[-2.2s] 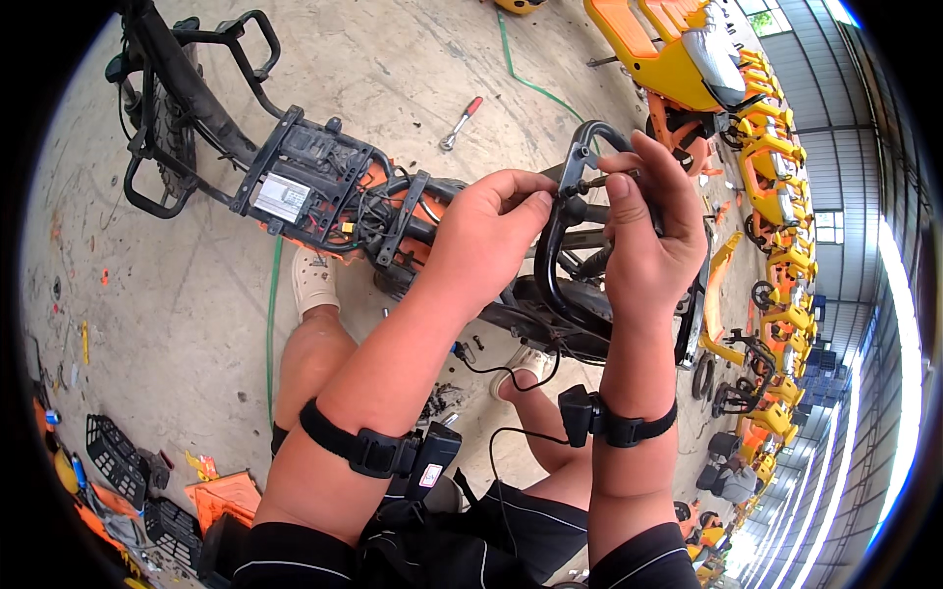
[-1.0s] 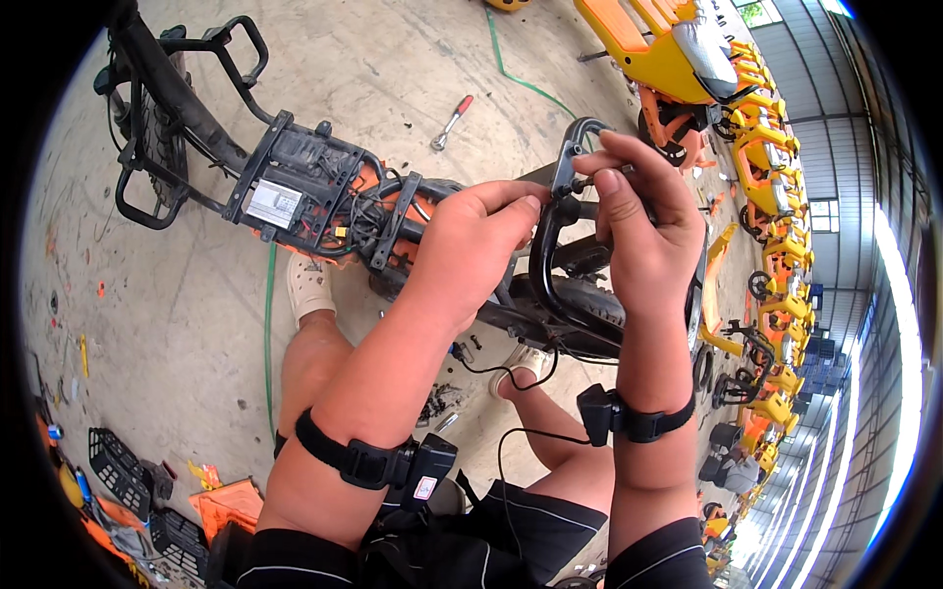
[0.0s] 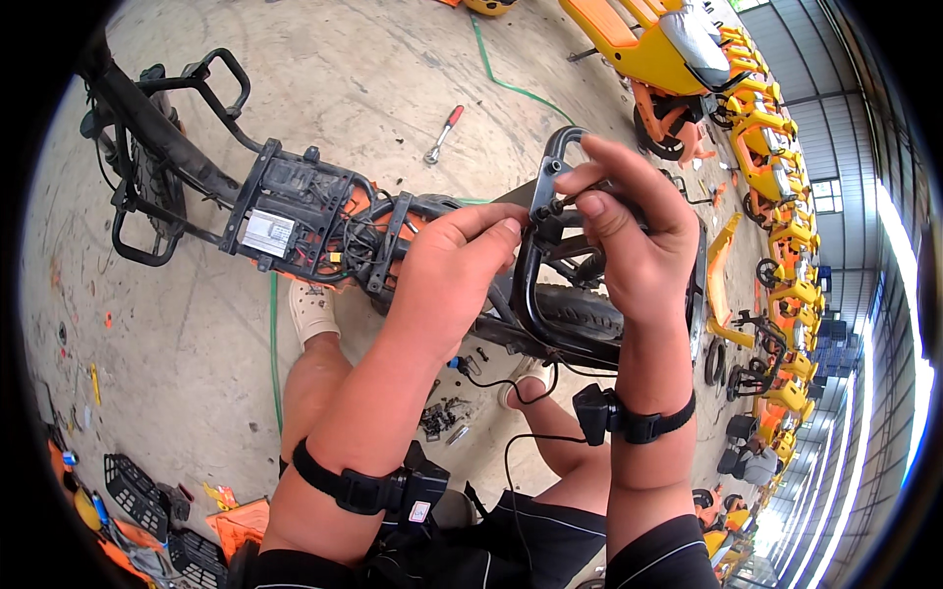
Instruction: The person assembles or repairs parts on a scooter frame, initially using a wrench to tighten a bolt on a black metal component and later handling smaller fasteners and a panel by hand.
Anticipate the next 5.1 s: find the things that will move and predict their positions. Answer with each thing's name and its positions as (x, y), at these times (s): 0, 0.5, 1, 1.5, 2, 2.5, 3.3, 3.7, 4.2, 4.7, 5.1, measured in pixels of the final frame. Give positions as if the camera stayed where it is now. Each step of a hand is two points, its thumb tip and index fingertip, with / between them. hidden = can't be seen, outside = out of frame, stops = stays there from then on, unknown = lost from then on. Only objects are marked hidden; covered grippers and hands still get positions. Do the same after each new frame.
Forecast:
right hand: (580, 198)/(582, 147) (564, 206)/(578, 165) (582, 197)/(585, 153) (574, 196)/(578, 181) (561, 201)/(567, 184) (568, 193)/(561, 175) (566, 192)/(564, 175) (573, 202)/(578, 183) (568, 202)/(573, 183) (570, 194)/(570, 181) (570, 196)/(567, 179)

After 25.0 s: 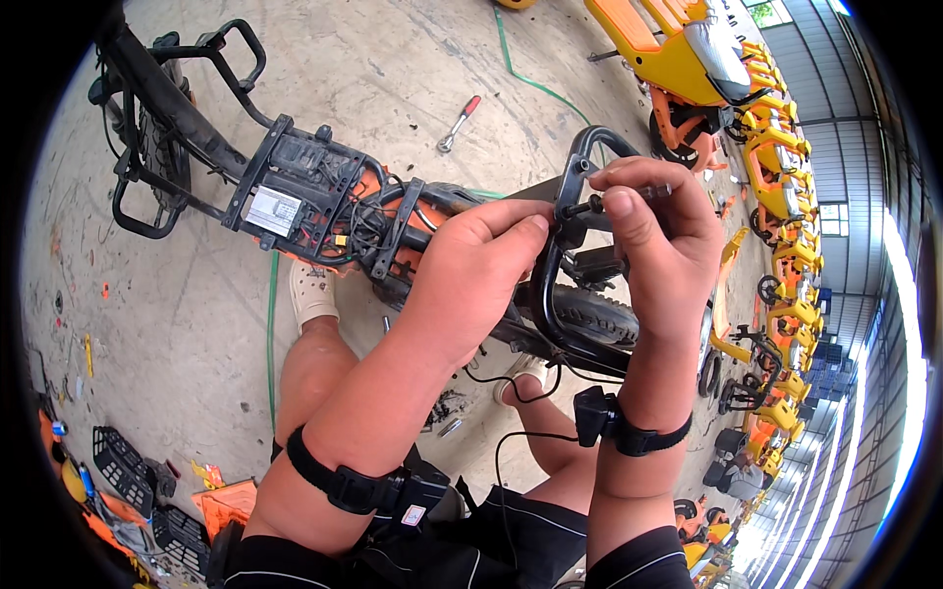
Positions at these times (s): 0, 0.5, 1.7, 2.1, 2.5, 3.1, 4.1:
metal hex driver bit: (638, 196) (632, 195) (623, 197) (623, 185) stops
left hand: (544, 223)/(563, 212) (544, 223)/(560, 213) (542, 218)/(555, 212) (532, 226)/(548, 218) (532, 233)/(546, 224) (534, 228)/(549, 218) (535, 215)/(552, 209)
right hand: (608, 193)/(613, 184) (608, 200)/(606, 182) (594, 219)/(607, 196) (600, 211)/(596, 186) (602, 210)/(612, 184) (598, 207)/(601, 179) (580, 212)/(591, 197)

